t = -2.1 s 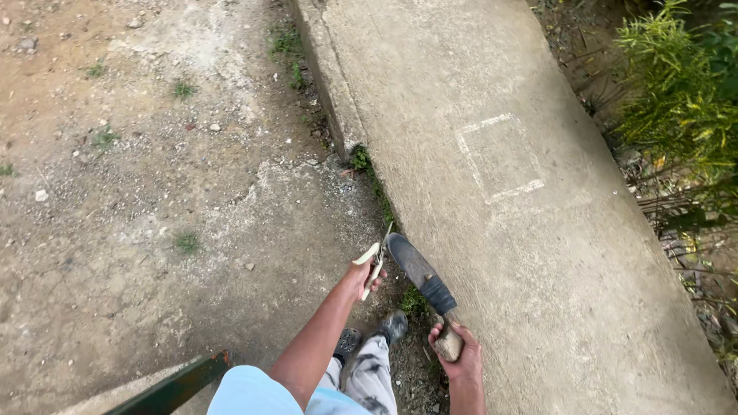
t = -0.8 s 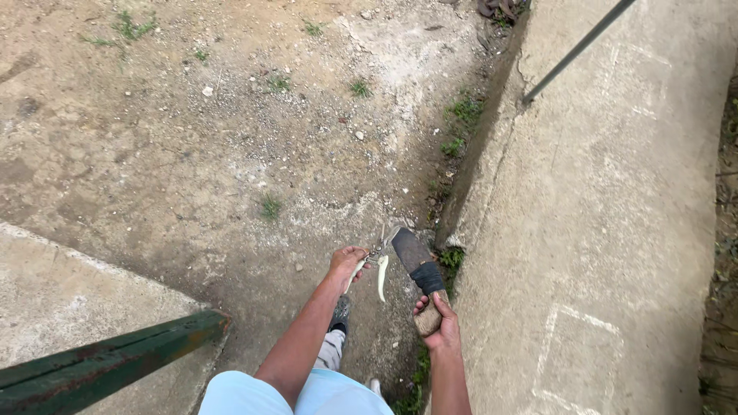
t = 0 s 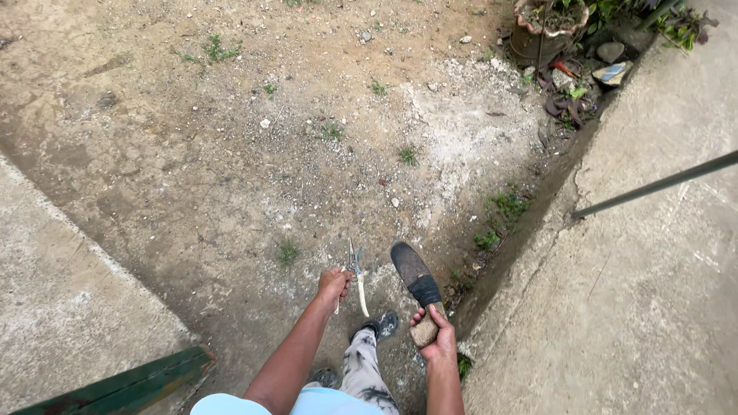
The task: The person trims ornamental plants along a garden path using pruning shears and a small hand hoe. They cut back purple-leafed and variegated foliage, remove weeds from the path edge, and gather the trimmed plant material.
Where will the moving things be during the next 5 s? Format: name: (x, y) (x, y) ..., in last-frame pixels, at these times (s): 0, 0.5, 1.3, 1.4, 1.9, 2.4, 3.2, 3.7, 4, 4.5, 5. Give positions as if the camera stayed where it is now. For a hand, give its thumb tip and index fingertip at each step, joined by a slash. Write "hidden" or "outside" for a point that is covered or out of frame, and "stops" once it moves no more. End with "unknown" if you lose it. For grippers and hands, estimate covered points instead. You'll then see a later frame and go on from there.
white-handled pruning shears: (355, 272) (376, 225) (382, 174) (380, 179) (374, 185) (382, 176) (375, 178) stops
broad blade with taped wooden handle (hand hoe): (420, 286) (432, 230) (431, 185) (431, 185) (434, 200) (429, 193) (426, 195) (425, 193) (427, 196) (403, 171) (403, 171)
left hand: (356, 270)/(352, 273) (376, 221)/(377, 225) (382, 171)/(377, 173) (377, 173)/(375, 173) (370, 186)/(366, 181) (380, 176)/(381, 170) (409, 170)/(411, 167) (412, 167)/(411, 164) (415, 171)/(415, 169) (403, 182)/(408, 177) (406, 182)/(406, 173)
right hand: (431, 302)/(426, 301) (441, 240)/(437, 241) (435, 191)/(436, 194) (434, 190)/(436, 193) (438, 204)/(450, 211) (431, 198)/(434, 200) (428, 204)/(435, 200) (425, 202)/(434, 197) (425, 211)/(436, 202) (418, 160)/(413, 153) (410, 175)/(388, 180)

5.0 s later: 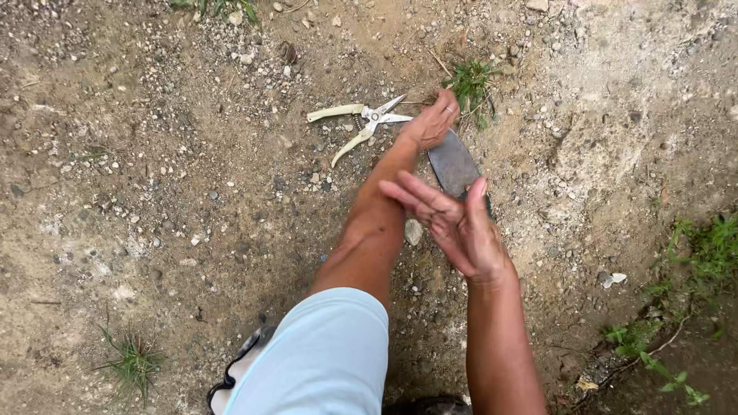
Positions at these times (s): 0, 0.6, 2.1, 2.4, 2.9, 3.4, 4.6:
white-handled pruning shears: (364, 119) (364, 119) (357, 110) (309, 111) (217, 150) outside hidden
broad blade with taped wooden handle (hand hoe): (459, 173) (459, 173) (429, 153) (423, 156) (416, 168) (23, 260) hidden
left hand: (449, 120)/(451, 94) (455, 111)/(476, 87) (360, 118)/(366, 111) (344, 127)/(343, 128) (259, 183)/(263, 183) (131, 228)/(172, 191) unknown
right hand: (483, 179)/(396, 177) (473, 243)/(449, 244) (458, 166)/(473, 153) (447, 175)/(458, 159) (459, 194)/(487, 177) (190, 267)/(224, 40) unknown

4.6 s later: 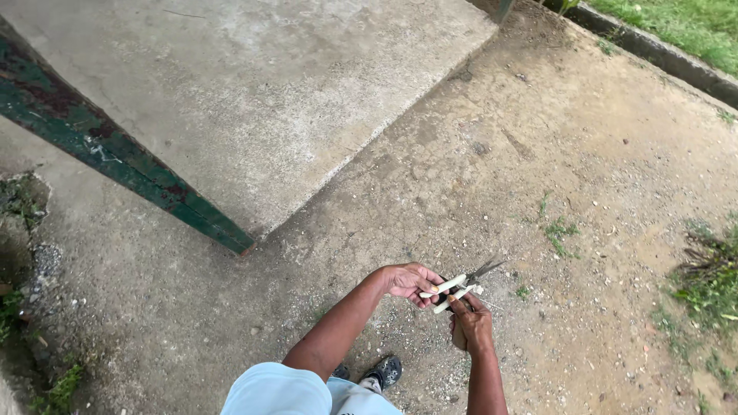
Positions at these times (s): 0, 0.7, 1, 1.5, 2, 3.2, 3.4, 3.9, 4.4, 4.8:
white-handled pruning shears: (461, 286) (415, 211) (389, 176) (314, 159) (268, 192) (89, 317) (57, 340) outside outside outside
broad blade with taped wooden handle (hand hoe): (455, 305) (416, 240) (391, 205) (326, 183) (289, 205) (126, 304) (94, 310) outside outside outside
left hand: (433, 290)/(445, 290) (418, 214)/(412, 211) (391, 183)/(391, 184) (317, 166)/(317, 167) (272, 196)/(273, 198) (107, 308)/(105, 305) (73, 333)/(83, 322) outside/(1, 346) outside outside
right hand: (450, 299)/(455, 293) (420, 237)/(419, 230) (394, 201)/(393, 196) (326, 175)/(325, 174) (288, 197)/(283, 197) (127, 293)/(120, 294) (100, 302)/(90, 302) outside outside outside

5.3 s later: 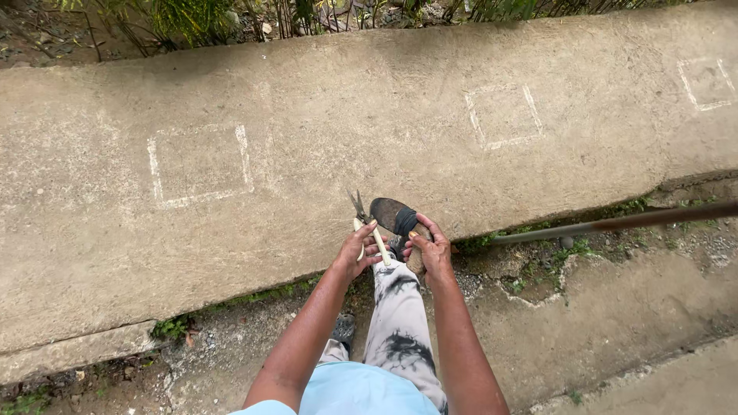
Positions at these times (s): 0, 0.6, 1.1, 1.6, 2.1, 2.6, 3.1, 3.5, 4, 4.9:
white-handled pruning shears: (368, 227) (399, 139) (421, 94) (436, 62) (440, 45) (436, 52) (427, 68) (421, 57) (427, 29) (428, 4)
broad blade with taped wooden handle (hand hoe): (404, 221) (442, 93) (466, 26) outside outside outside (447, 12) (442, 37) (447, 8) (447, 8)
left hand: (372, 224)/(376, 226) (405, 136)/(408, 145) (427, 89)/(427, 99) (443, 58)/(442, 70) (445, 41)/(444, 51) (443, 50)/(441, 57) (433, 67)/(429, 73) (426, 55)/(420, 58) (431, 31)/(426, 31) outside/(397, 3)
right hand: (411, 236)/(418, 216) (439, 142)/(441, 126) (459, 91)/(460, 78) (476, 53)/(481, 45) (479, 26)/(483, 23) (468, 26)/(469, 24) (456, 43)/(454, 42) (447, 57)/(447, 54) (432, 34)/(426, 36) (431, 8)/(429, 5)

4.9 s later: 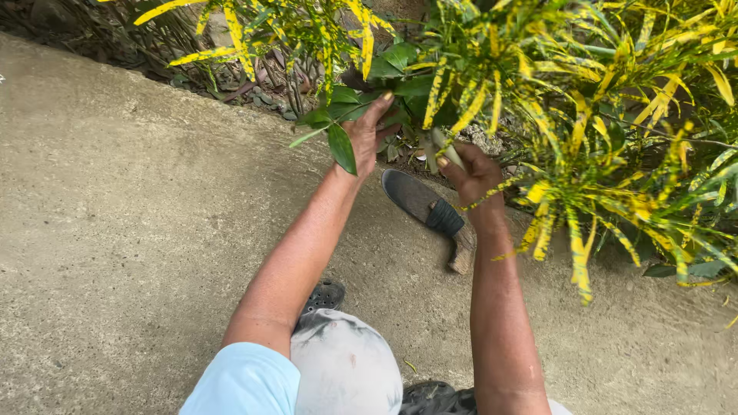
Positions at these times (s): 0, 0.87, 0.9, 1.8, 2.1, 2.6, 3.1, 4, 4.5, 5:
white-handled pruning shears: (443, 145) (432, 128) (432, 128) (414, 125) (389, 92) (424, 146) (446, 179) (360, 127) (344, 122) (332, 114)
bunch of green and purple leaves: (349, 113) (329, 95) (329, 93) (302, 118) (256, 119) (327, 131) (407, 209) (278, 59) (273, 51) (251, 76)
single green leaf: hidden hidden hidden (386, 205) (386, 205) (386, 205) (355, 181) hidden hidden hidden
left hand: (385, 101)/(387, 97) (372, 74)/(375, 71) (369, 71)/(373, 69) (331, 83)/(333, 86) (290, 72)/(295, 78) (347, 145)/(338, 137) (388, 197)/(390, 198) (328, 88)/(324, 83) (315, 88)/(313, 87) (293, 90)/(288, 84)
right hand: (440, 160)/(446, 144) (420, 155)/(433, 156) (421, 155)/(433, 158) (402, 146)/(402, 142) (381, 110)/(382, 105) (422, 170)/(419, 153) (437, 200)/(438, 189) (353, 146)/(358, 143) (338, 134)/(343, 136) (330, 123)/(335, 127)

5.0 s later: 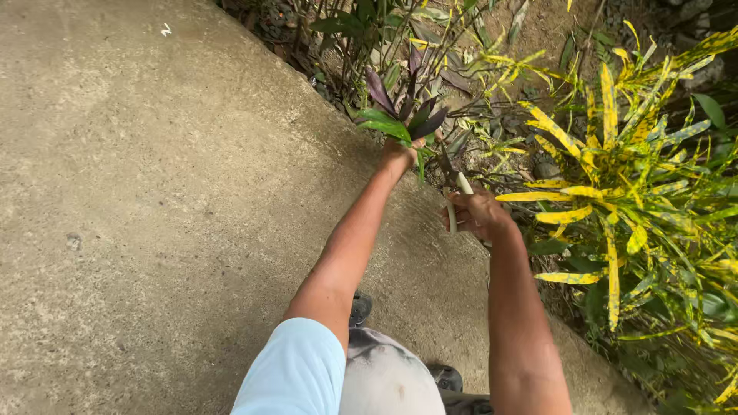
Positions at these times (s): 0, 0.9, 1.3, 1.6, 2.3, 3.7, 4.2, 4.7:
white-handled pruning shears: (458, 184) (426, 107) (446, 117) (475, 133) (408, 97) (438, 134) (418, 132) (417, 137)
bunch of green and purple leaves: (401, 118) (395, 85) (404, 87) (388, 51) hidden (361, 93) stops
yellow-green variegated sprig: hidden hidden hidden hidden (381, 25) (413, 81) (333, 67) (311, 64)
left hand: (425, 138)/(420, 128) (416, 114)/(406, 104) (418, 118)/(410, 99) (409, 97)/(402, 87) (396, 108)/(396, 99) (419, 108)/(419, 104) (373, 87)/(375, 89) (352, 88)/(352, 88)
right hand: (453, 194)/(452, 195) (406, 127)/(409, 115) (422, 136)/(438, 116) (450, 153)/(463, 135) (390, 123)/(397, 97) (423, 158)/(429, 132) (405, 152)/(417, 134) (408, 156)/(413, 148)

